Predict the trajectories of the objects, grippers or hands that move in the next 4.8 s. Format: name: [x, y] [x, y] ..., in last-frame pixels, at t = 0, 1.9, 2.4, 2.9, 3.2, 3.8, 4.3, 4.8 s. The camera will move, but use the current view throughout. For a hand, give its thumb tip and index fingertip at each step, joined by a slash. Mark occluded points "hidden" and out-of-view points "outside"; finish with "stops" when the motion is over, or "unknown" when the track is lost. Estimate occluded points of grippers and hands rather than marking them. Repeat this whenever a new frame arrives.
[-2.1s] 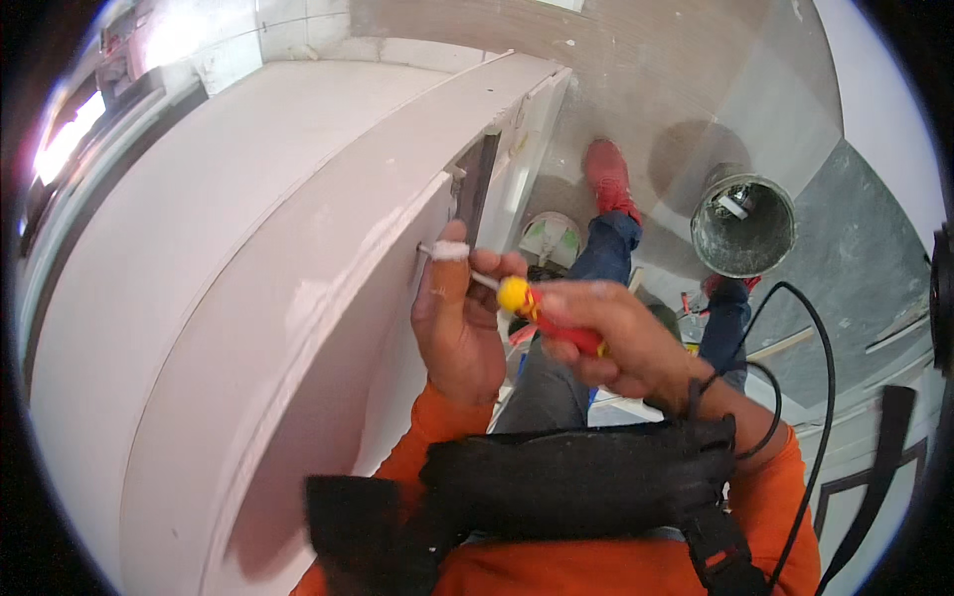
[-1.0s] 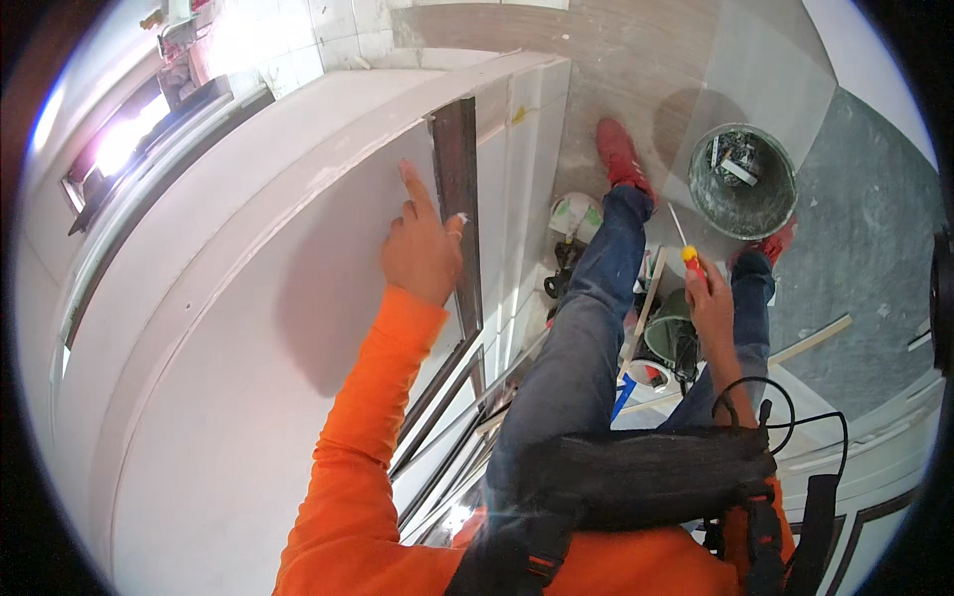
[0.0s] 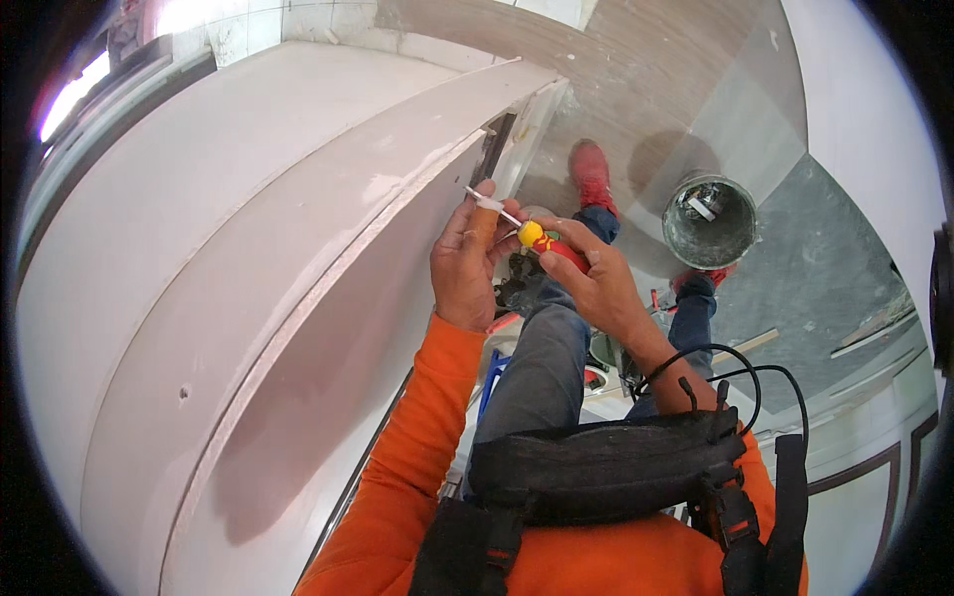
red and yellow screwdriver: [537, 238] [545, 218] [543, 221] [524, 229] [512, 310] [518, 274] [524, 237] [528, 226]
left hand: [485, 208]/[493, 187] [482, 194]/[497, 178] [482, 192]/[494, 178] [492, 191]/[514, 189] [502, 274]/[520, 288] [527, 322]/[550, 331] [500, 206]/[528, 213] [501, 193]/[532, 203]
right hand: [546, 261]/[541, 226] [588, 240]/[587, 218] [584, 246]/[574, 226] [562, 234]/[539, 249] [539, 246]/[536, 213] [467, 217]/[458, 183] [556, 281]/[572, 231] [558, 269]/[573, 217]

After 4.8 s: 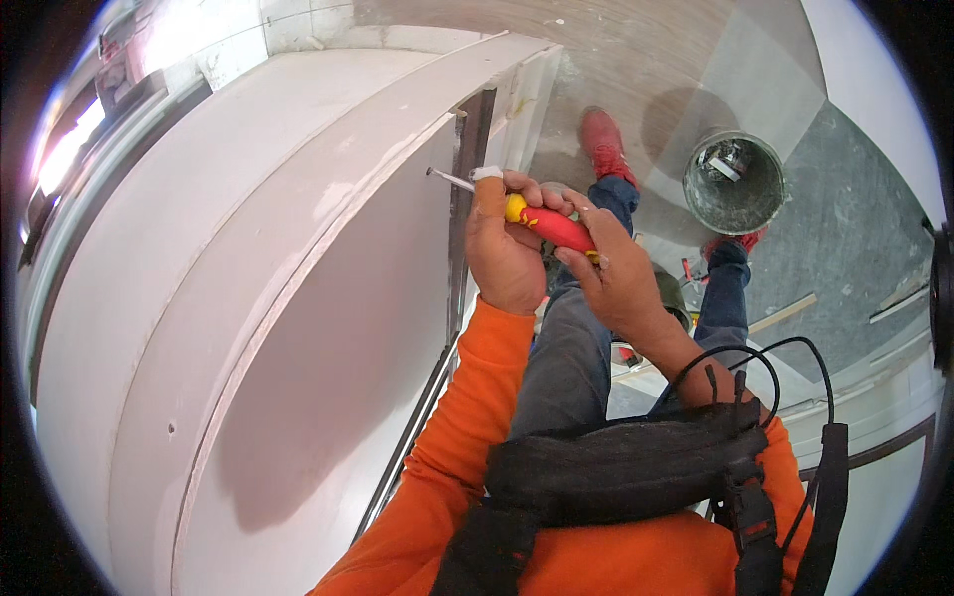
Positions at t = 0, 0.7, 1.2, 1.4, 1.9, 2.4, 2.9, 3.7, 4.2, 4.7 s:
left hand: [483, 179]/[520, 186] [473, 187]/[509, 187] [466, 172]/[500, 165] [464, 181]/[494, 171] [450, 199]/[466, 200] [454, 200]/[470, 196] [447, 199]/[469, 186] [452, 194]/[475, 191] [457, 201]/[474, 193] [460, 190]/[476, 170]
right hand: [562, 255]/[572, 195] [552, 247]/[548, 210] [546, 239]/[555, 197] [543, 230]/[539, 240] [539, 228]/[545, 221] [558, 246]/[549, 226] [554, 247]/[552, 225] [550, 257]/[555, 226] [554, 203]/[552, 189] [606, 218]/[599, 233]

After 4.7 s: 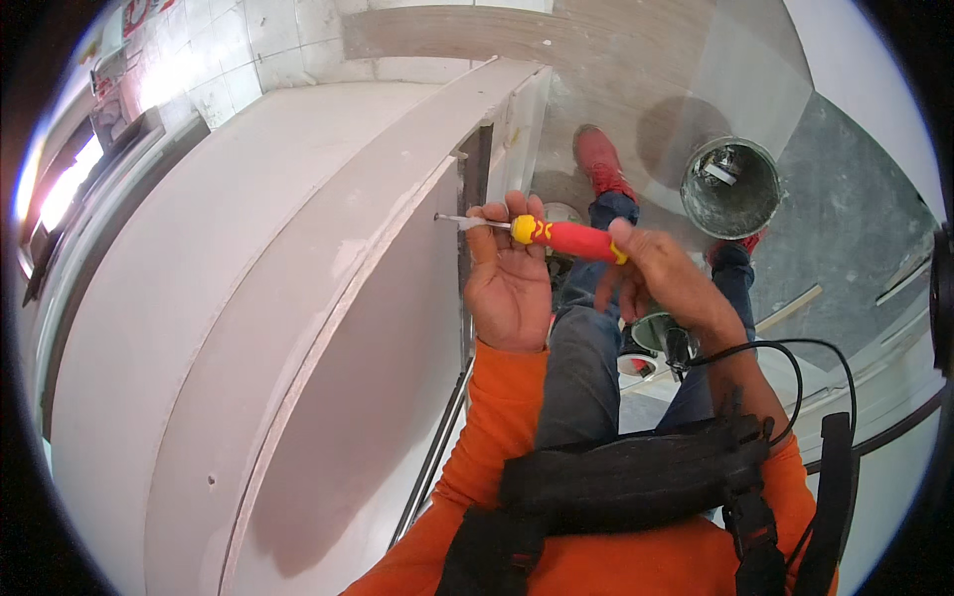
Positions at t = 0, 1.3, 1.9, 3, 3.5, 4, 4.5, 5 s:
red and yellow screwdriver: [529, 231] hidden hidden [596, 344] [640, 330] [687, 269] [694, 261] [696, 258]
left hand: [467, 232]/[481, 212] [587, 333]/[591, 321] [581, 330]/[584, 318] [584, 319]/[592, 318] [634, 284]/[647, 295] [687, 234]/[695, 242] [698, 227]/[703, 237] [699, 226]/[704, 234]
right hand: [608, 248]/[603, 261] [454, 211]/[455, 225] [455, 220]/[459, 215] [522, 219]/[519, 210] [703, 238]/[698, 232] [722, 192]/[722, 187] [711, 178]/[711, 171] [712, 183]/[713, 175]

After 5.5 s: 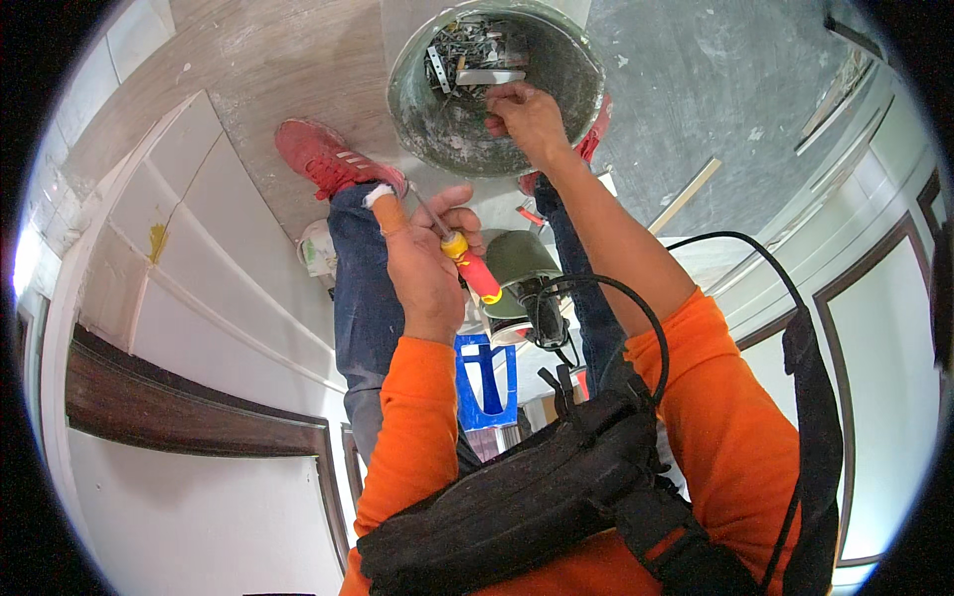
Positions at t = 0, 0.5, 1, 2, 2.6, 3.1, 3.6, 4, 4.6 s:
red and yellow screwdriver: [458, 249] [458, 245] [465, 244] [381, 393] [451, 343] [457, 340] [455, 337] [476, 298] [508, 131]
left hand: [389, 199]/[463, 193] [386, 195]/[462, 188] [403, 189]/[464, 186] [343, 331]/[357, 324] [452, 287]/[459, 283] [460, 286]/[466, 281] [459, 282]/[466, 278] [478, 236]/[487, 228] [490, 81]/[502, 89]
right hand: [496, 101]/[492, 89] [498, 87]/[495, 75] [483, 68]/[480, 65] [456, 111]/[458, 111] [467, 41]/[486, 40] [469, 39]/[476, 43] [495, 37]/[489, 33] [524, 47]/[511, 43] [550, 62]/[544, 58]

